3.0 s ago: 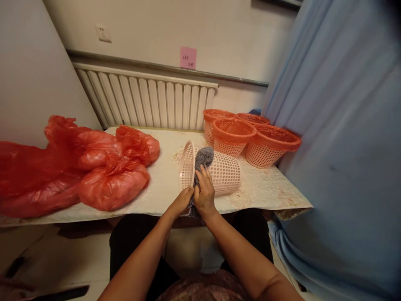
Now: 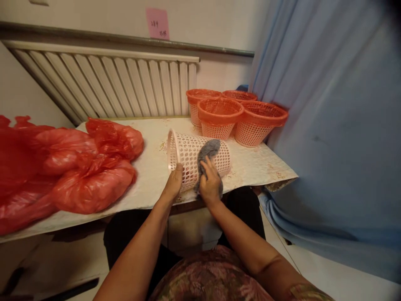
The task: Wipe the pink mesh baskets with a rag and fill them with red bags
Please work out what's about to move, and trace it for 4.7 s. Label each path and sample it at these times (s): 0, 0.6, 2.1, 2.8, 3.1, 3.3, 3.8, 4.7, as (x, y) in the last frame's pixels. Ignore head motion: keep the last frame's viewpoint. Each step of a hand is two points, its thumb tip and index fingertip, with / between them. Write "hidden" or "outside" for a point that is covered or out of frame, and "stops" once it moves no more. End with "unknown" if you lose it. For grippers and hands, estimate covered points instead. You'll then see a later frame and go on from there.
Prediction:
gray rag: (207, 157) (188, 159) (222, 172) (221, 173) (220, 174) (215, 172) (179, 151) (181, 151)
left hand: (179, 162)/(192, 168) (179, 182)/(186, 181) (179, 185)/(187, 184) (179, 186)/(186, 184) (178, 185)/(185, 186) (176, 182)/(184, 186) (175, 178)/(183, 184) (173, 171)/(182, 176)
right hand: (205, 176)/(199, 162) (185, 188)/(178, 173) (229, 174)/(230, 159) (229, 175)/(229, 160) (229, 171)/(226, 158) (221, 165)/(216, 154) (184, 157)/(171, 145) (184, 171)/(175, 159)

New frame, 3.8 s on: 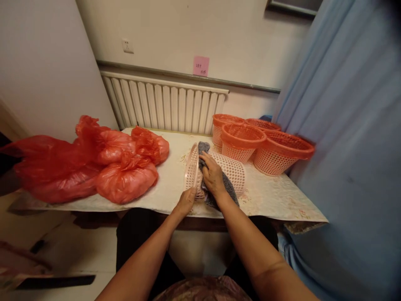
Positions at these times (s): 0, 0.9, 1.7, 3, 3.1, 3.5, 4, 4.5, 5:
gray rag: (204, 163) (206, 164) (232, 180) (209, 171) (209, 170) (210, 175) (234, 190) (226, 184) (204, 160)
left hand: (195, 187)/(200, 195) (195, 180)/(200, 187) (198, 178)/(205, 185) (197, 199)/(204, 197) (197, 199)/(204, 197) (197, 193)/(204, 193) (198, 193)/(206, 191) (196, 191)/(205, 190) (194, 185)/(201, 192)
right hand: (208, 169)/(199, 156) (205, 182)/(199, 169) (236, 183)/(235, 170) (205, 196)/(202, 181) (205, 196)/(202, 180) (215, 188)/(211, 174) (244, 183)/(245, 171) (232, 174)/(229, 162) (201, 179)/(197, 164)

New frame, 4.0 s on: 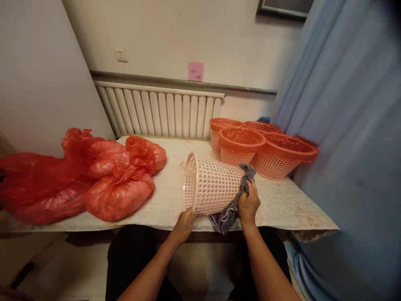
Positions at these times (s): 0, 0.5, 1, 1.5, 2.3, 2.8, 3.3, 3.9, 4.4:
gray rag: (236, 201) (227, 195) (201, 171) (210, 189) (220, 178) (203, 178) (235, 197) stops
left hand: (196, 209)/(205, 204) (194, 206)/(204, 202) (191, 198)/(200, 205) (193, 192)/(202, 199) (198, 197)/(206, 207) (196, 180)/(207, 190) (196, 180)/(208, 191) (194, 184)/(206, 192) (193, 202)/(204, 204)
right hand: (246, 193)/(246, 179) (233, 183)/(229, 170) (198, 192)/(193, 175) (217, 189)/(214, 173) (223, 179)/(217, 166) (208, 201)/(200, 183) (244, 189)/(241, 176) (246, 194)/(243, 179) (247, 196)/(245, 182)

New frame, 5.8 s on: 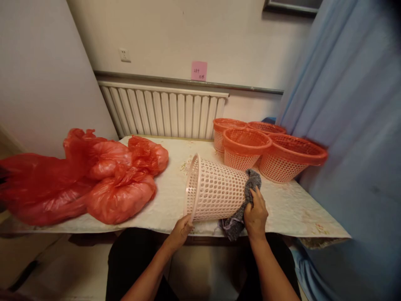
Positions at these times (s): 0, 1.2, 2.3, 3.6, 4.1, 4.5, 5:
gray rag: (242, 205) (242, 205) (242, 205) (243, 205) (231, 196) (204, 183) (224, 195)
left hand: (191, 222)/(200, 221) (192, 225)/(201, 221) (192, 226)/(200, 225) (192, 224)/(200, 222) (193, 216)/(202, 212) (193, 211)/(201, 222) (194, 204)/(201, 213)
right hand: (252, 203)/(250, 188) (252, 205)/(250, 190) (251, 205)/(250, 190) (254, 205)/(253, 189) (236, 203)/(232, 188) (204, 212)/(196, 194) (232, 196)/(225, 181)

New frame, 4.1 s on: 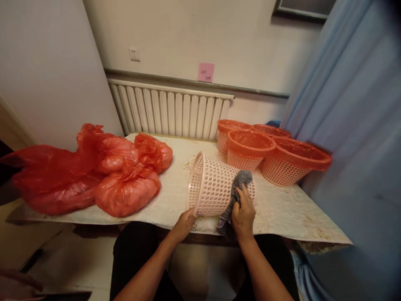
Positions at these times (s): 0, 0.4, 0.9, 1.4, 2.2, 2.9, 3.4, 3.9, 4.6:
pink mesh basket: (219, 186) (224, 192) (220, 191) (221, 190) (224, 186) (223, 184) (221, 186) (220, 186) (225, 182)
gray rag: (235, 195) (210, 181) (228, 194) (248, 206) (214, 179) (216, 178) (246, 206) (225, 179) (213, 174)
left hand: (197, 212)/(206, 210) (198, 207)/(205, 218) (199, 201)/(205, 210) (199, 198)/(206, 209) (203, 192)/(211, 200) (203, 203)/(210, 199) (203, 206)/(211, 201) (203, 206)/(212, 204) (200, 191)/(206, 200)
right hand: (240, 202)/(236, 187) (209, 208)/(202, 191) (236, 195)/(229, 181) (255, 205)/(254, 190) (216, 198)/(211, 182) (221, 194)/(215, 180) (257, 198)/(257, 185) (226, 185)/(220, 171) (216, 195)/(210, 181)

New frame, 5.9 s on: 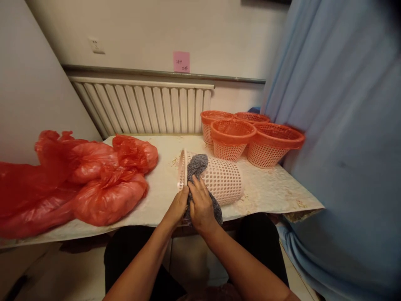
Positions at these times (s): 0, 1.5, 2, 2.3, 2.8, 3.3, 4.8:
pink mesh basket: (211, 178) hidden (208, 179) (209, 179) (212, 186) (214, 182) (208, 180)
gray rag: (197, 171) (197, 170) (214, 181) (235, 193) (230, 190) (208, 183) (215, 173)
right hand: (195, 198)/(188, 181) (194, 191)/(186, 177) (222, 181)/(216, 166) (245, 183)/(245, 171) (209, 180)/(199, 163) (197, 194)/(188, 177) (217, 175)/(210, 161)

